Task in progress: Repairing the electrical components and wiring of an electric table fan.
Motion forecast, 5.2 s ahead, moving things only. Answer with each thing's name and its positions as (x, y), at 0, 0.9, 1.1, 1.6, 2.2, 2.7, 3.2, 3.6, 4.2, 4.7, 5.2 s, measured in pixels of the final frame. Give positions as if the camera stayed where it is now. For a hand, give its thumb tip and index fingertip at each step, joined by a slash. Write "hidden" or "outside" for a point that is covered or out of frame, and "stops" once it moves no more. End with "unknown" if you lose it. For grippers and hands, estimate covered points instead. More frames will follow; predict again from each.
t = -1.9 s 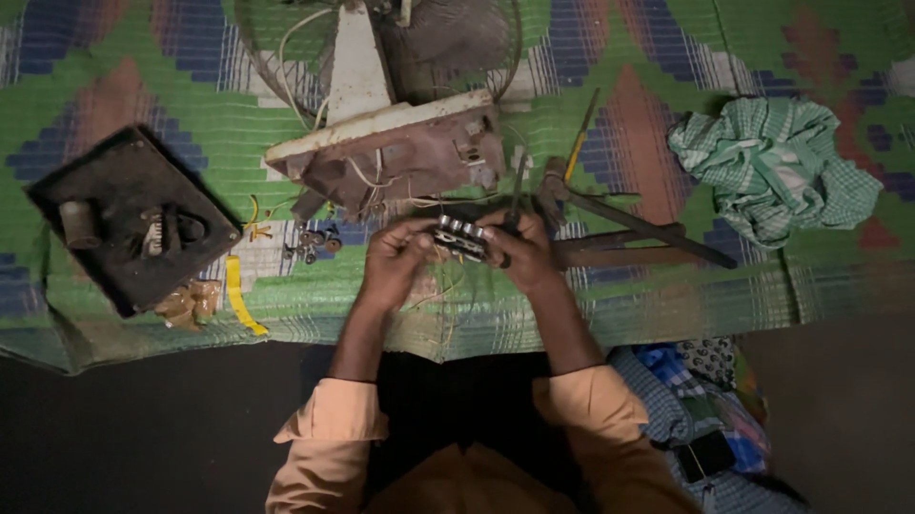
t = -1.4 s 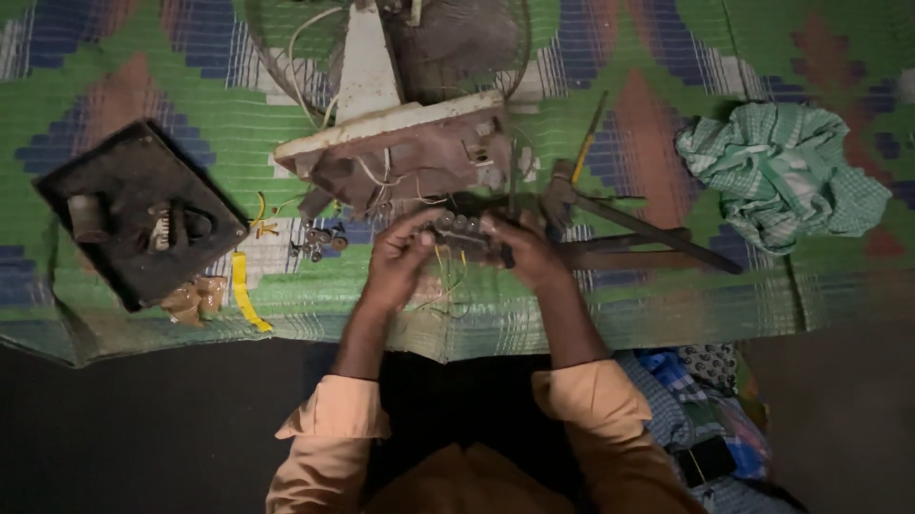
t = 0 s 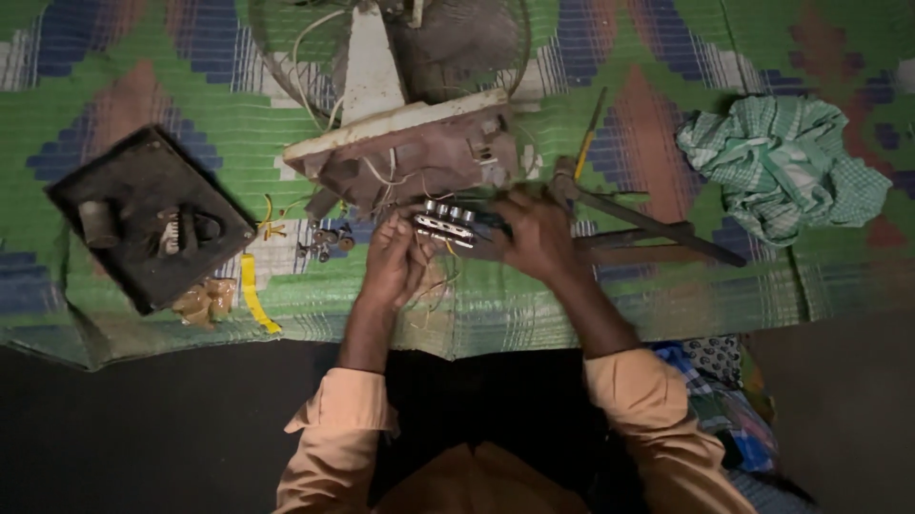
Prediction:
push-button fan speed switch: (446, 226) (456, 221) (451, 220) (452, 218) (458, 220) (484, 209) (484, 213) (458, 214) (435, 220) stops
black-handled screwdriver: (489, 218) (506, 204) stops
long thin yellow wire: (433, 286) (475, 259) (478, 257) (450, 273) (418, 285) (448, 297) (449, 306) (455, 327) (438, 292) (451, 296) (511, 318)
left hand: (405, 219)/(424, 209) (458, 267)/(453, 261) (478, 289)/(480, 274) (489, 277)/(482, 225) (459, 273)/(451, 268) (445, 299)/(443, 271) (447, 300)/(445, 271) (447, 303)/(456, 294) (423, 283)/(425, 274) (430, 291)/(435, 279) (361, 268)/(361, 264)
right hand: (494, 231)/(492, 205) (479, 240)/(479, 210) (477, 242)/(480, 208) (478, 247)/(480, 209) (477, 248)/(481, 209) (505, 233)/(509, 196) (504, 236)/(509, 196) (472, 242)/(480, 205) (579, 247)/(571, 238) (482, 312)/(473, 298) (523, 327)/(511, 319)

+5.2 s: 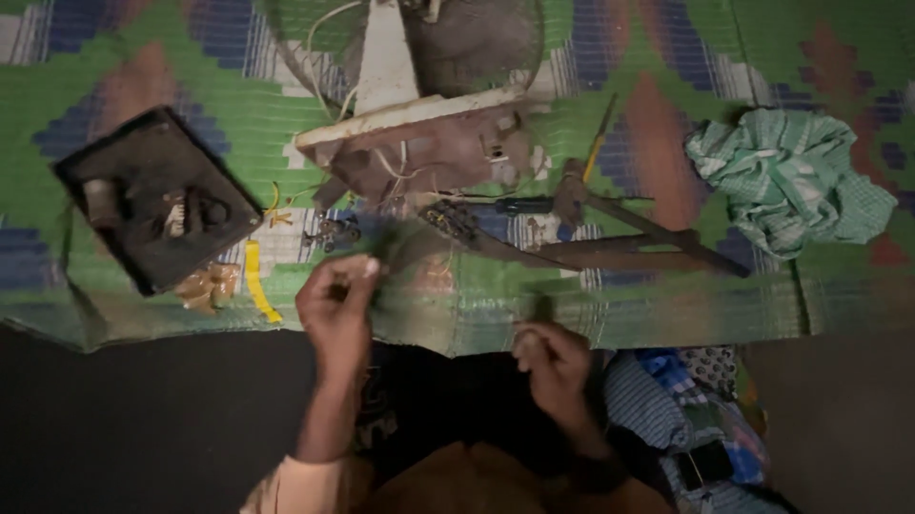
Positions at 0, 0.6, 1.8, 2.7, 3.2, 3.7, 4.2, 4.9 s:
push-button fan speed switch: (452, 220) (452, 220) (452, 220) (452, 220) (465, 239) stops
long thin yellow wire: (526, 334) (549, 328) (416, 346) (250, 187) stops
left hand: (368, 267)/(368, 262) (297, 225)/(294, 217) (375, 297)/(378, 290) (183, 224)/(98, 212) (435, 245)/(422, 222) (443, 246)/(436, 228) (447, 250)/(447, 238) (446, 249)/(443, 239)
right hand: (529, 335)/(517, 325) (555, 337)/(542, 328) (455, 383)/(445, 383) (493, 374)/(486, 363) (469, 257)/(484, 220) (487, 244)/(487, 225) (461, 244)/(466, 231) (467, 236)/(467, 225)

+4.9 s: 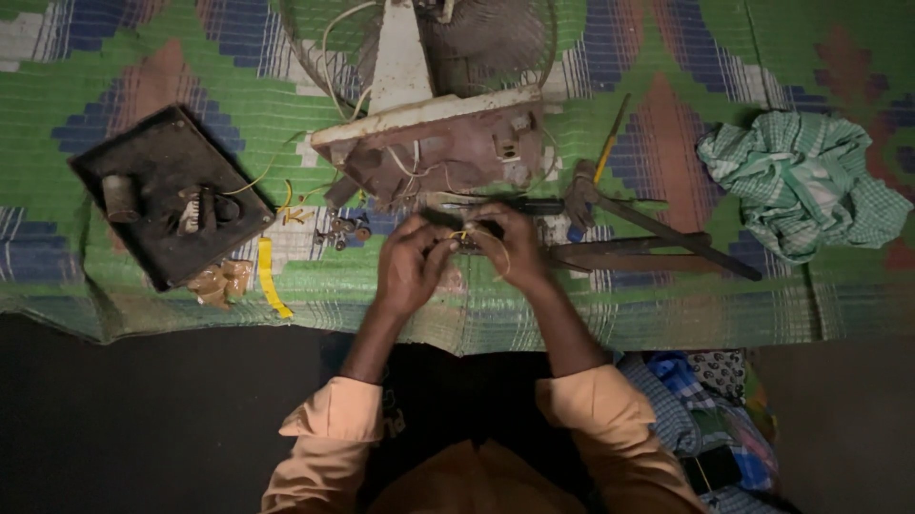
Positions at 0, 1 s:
right hand: (471, 231)/(471, 219) (518, 202)/(515, 202)

